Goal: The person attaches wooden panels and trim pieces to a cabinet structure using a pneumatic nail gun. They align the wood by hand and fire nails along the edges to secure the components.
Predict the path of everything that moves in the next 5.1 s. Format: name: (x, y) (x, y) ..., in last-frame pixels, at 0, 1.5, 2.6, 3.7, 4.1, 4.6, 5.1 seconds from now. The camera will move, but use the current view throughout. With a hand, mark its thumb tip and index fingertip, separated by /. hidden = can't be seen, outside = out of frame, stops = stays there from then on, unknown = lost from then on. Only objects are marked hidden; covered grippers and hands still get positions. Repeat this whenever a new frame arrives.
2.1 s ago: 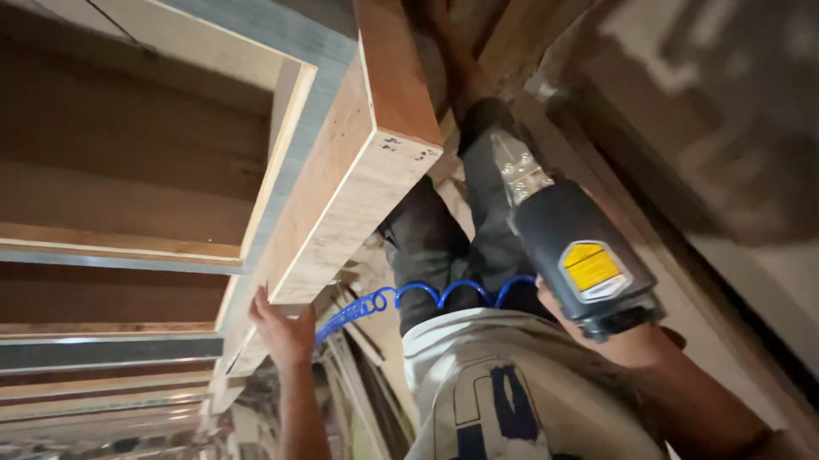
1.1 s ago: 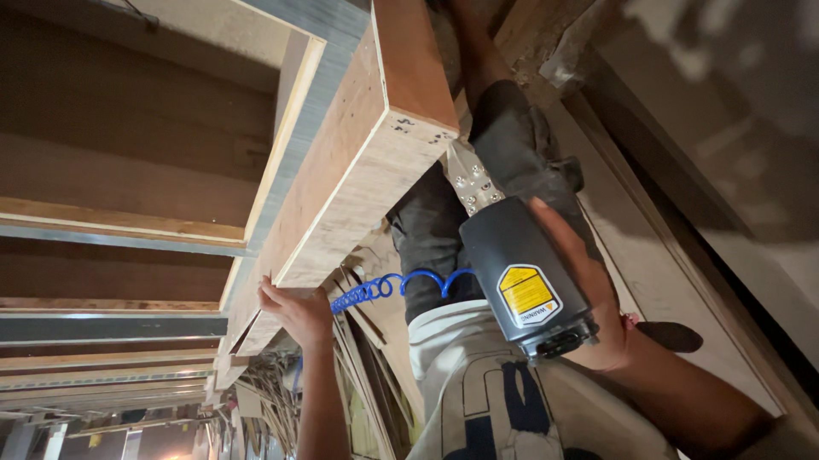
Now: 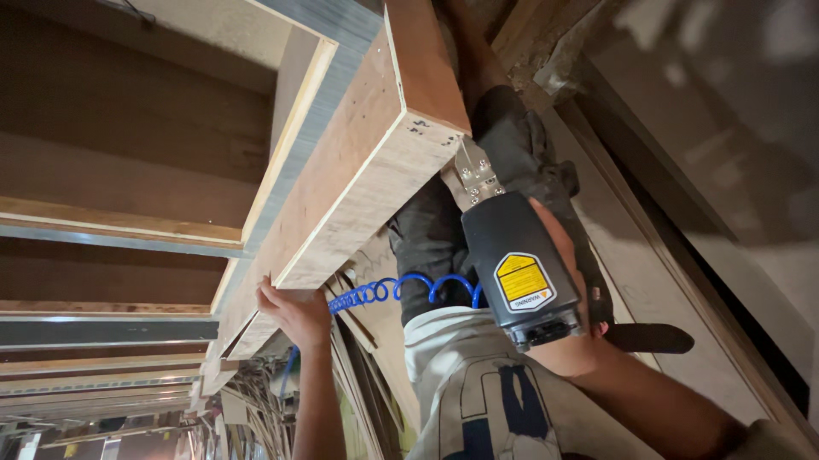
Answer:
black pneumatic nail gun with blue coiled hose: (512, 253) (491, 266) (479, 252) (592, 220) (596, 204) (620, 224) (603, 223)
left hand: (307, 290)/(261, 278) (304, 294)/(260, 276) (305, 292)/(263, 274) (315, 282)/(265, 266) (319, 287)/(275, 270) (334, 287)/(284, 277) (336, 288)/(284, 277)
right hand: (490, 274)/(532, 210) (477, 306)/(516, 229) (455, 285)/(506, 203) (550, 271)/(549, 264) (573, 293)/(566, 272) (576, 278)/(565, 259) (559, 273)/(554, 265)

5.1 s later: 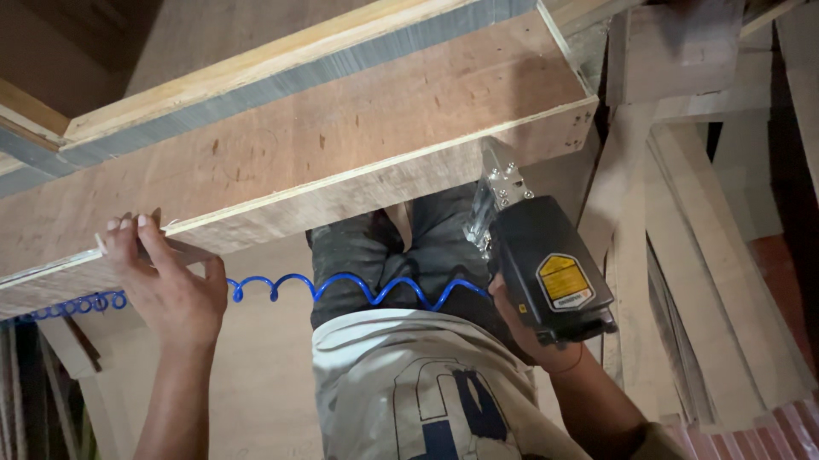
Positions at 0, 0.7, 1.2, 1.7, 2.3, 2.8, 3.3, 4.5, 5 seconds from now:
black pneumatic nail gun with blue coiled hose: (544, 256) (558, 262) (491, 274) (463, 274) (455, 269) (448, 266) (438, 264) (425, 276) (413, 273)
left hand: (207, 258)/(149, 220) (207, 253)/(154, 217) (205, 257)/(155, 211) (195, 257)/(150, 209) (191, 254)/(142, 207) (185, 252)/(137, 204) (181, 253)/(134, 205) (151, 259)/(88, 222) (144, 266)/(97, 226)
right hand: (494, 288)/(496, 280) (496, 290)/(497, 287) (461, 304)/(469, 281) (449, 283)/(461, 236) (437, 282)/(451, 233) (428, 283)/(441, 238) (413, 284)/(434, 238) (395, 311)/(397, 303) (378, 306)/(382, 296)

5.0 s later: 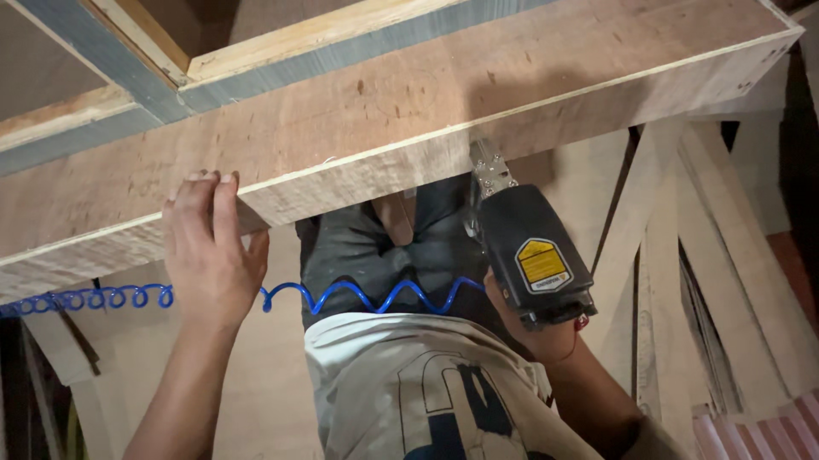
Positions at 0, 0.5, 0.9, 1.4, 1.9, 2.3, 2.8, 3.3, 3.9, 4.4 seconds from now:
black pneumatic nail gun with blue coiled hose: (527, 240) (527, 237) (528, 237) (499, 257) (450, 259) (439, 259) (488, 270) (422, 280) (396, 280) (395, 276)
left hand: (256, 229)/(232, 177) (255, 226)/(231, 177) (258, 229)/(232, 178) (259, 230)/(232, 174) (248, 221)/(229, 173) (248, 218)/(230, 172) (251, 219)/(217, 170) (147, 252)/(89, 208) (133, 262)/(94, 209) (135, 263)/(92, 211)
right hand: (488, 274)/(494, 264) (487, 275)/(491, 263) (489, 274)/(493, 260) (464, 299)/(467, 274) (423, 292)/(436, 242) (420, 284)/(429, 234) (442, 313)/(440, 309) (386, 313)/(382, 289) (357, 314)/(354, 301) (363, 309)/(372, 275)

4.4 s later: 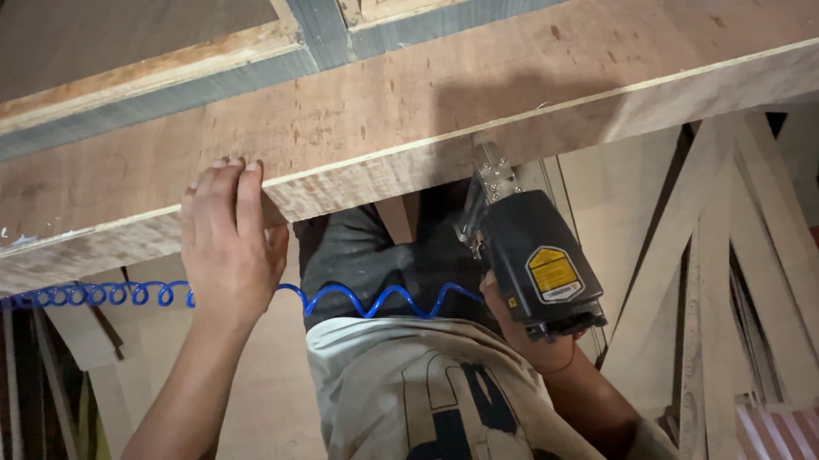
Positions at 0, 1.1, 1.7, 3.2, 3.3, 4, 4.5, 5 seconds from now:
black pneumatic nail gun with blue coiled hose: (536, 248) (495, 269) (454, 266) (465, 259) (489, 267) (446, 279) (397, 276) (390, 269)
left hand: (273, 226)/(254, 164) (273, 219)/(258, 164) (275, 208)/(260, 162) (269, 203)/(256, 158) (269, 202)/(254, 154) (147, 230)/(122, 188) (152, 249)/(89, 199) (152, 254)/(99, 200)
right hand: (498, 282)/(507, 247) (494, 296)/(475, 274) (430, 293)/(453, 247) (417, 298)/(419, 285) (430, 297)/(437, 282) (407, 311)/(408, 301) (367, 304)/(367, 283) (360, 295)/(366, 276)

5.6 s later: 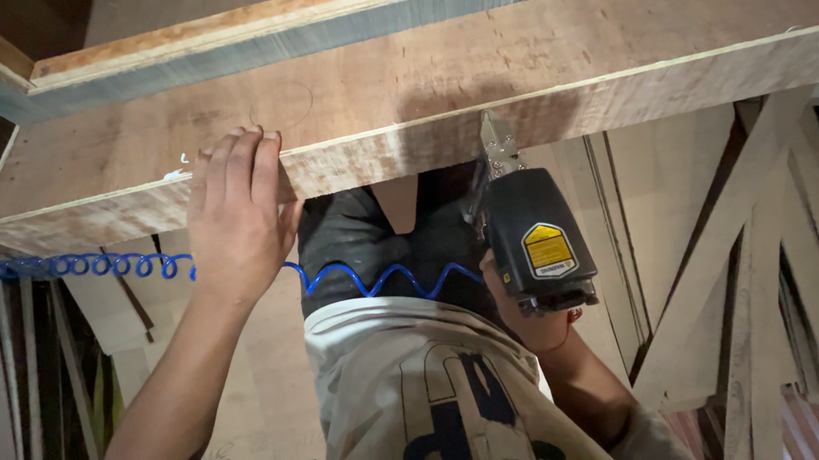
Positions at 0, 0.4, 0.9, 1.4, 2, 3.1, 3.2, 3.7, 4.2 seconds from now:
black pneumatic nail gun with blue coiled hose: (534, 226) (539, 223) (559, 228) (495, 241) (477, 242) (479, 235) (491, 238) (550, 263) (518, 255)
left hand: (296, 207)/(273, 134) (296, 201)/(275, 133) (300, 200)/(278, 132) (307, 182)/(287, 128) (309, 183)/(292, 129) (303, 182)/(289, 125) (303, 185)/(288, 123) (231, 222)/(132, 161) (126, 213)/(95, 172)
right hand: (489, 260)/(488, 251) (496, 258)/(494, 250) (500, 271)/(500, 261) (507, 255)/(492, 238) (449, 262)/(452, 233) (442, 280)/(439, 270) (445, 283)/(442, 273) (477, 294)/(487, 255) (456, 284)/(464, 248)

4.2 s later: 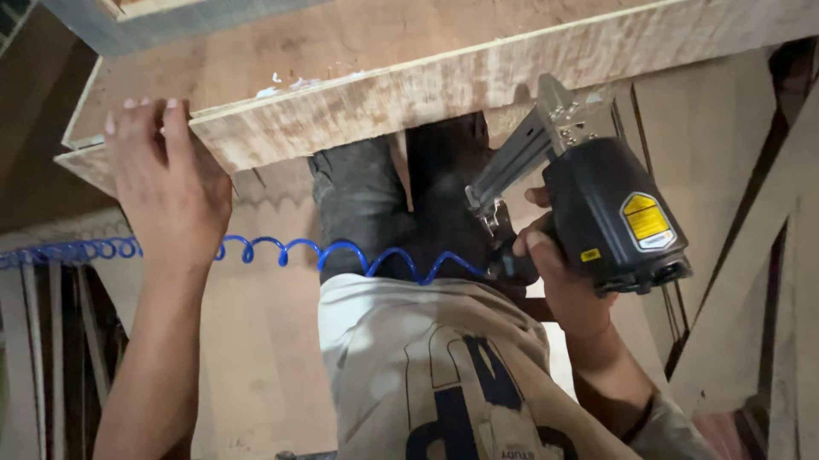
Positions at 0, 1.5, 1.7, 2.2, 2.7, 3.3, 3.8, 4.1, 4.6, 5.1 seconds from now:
black pneumatic nail gun with blue coiled hose: (609, 199) (459, 203) (467, 200) (479, 199) (482, 200) (474, 199) (475, 210) (451, 217) (425, 215) (418, 212)
left hand: (197, 159)/(178, 108) (231, 178)/(187, 108) (229, 178)/(187, 110) (232, 178)/(188, 109) (231, 178)/(187, 108) (231, 177)/(187, 108) (233, 169)/(186, 101) (226, 158)/(189, 105) (221, 156)/(194, 107) (231, 166)/(200, 105)
right hand: (536, 235)/(547, 196) (431, 234)/(433, 203) (424, 239)/(424, 227) (427, 241)/(428, 235) (433, 244)/(431, 238) (429, 239)/(428, 229) (432, 255)/(426, 247) (410, 259)/(407, 250) (390, 257)/(383, 243) (385, 255)/(382, 243)

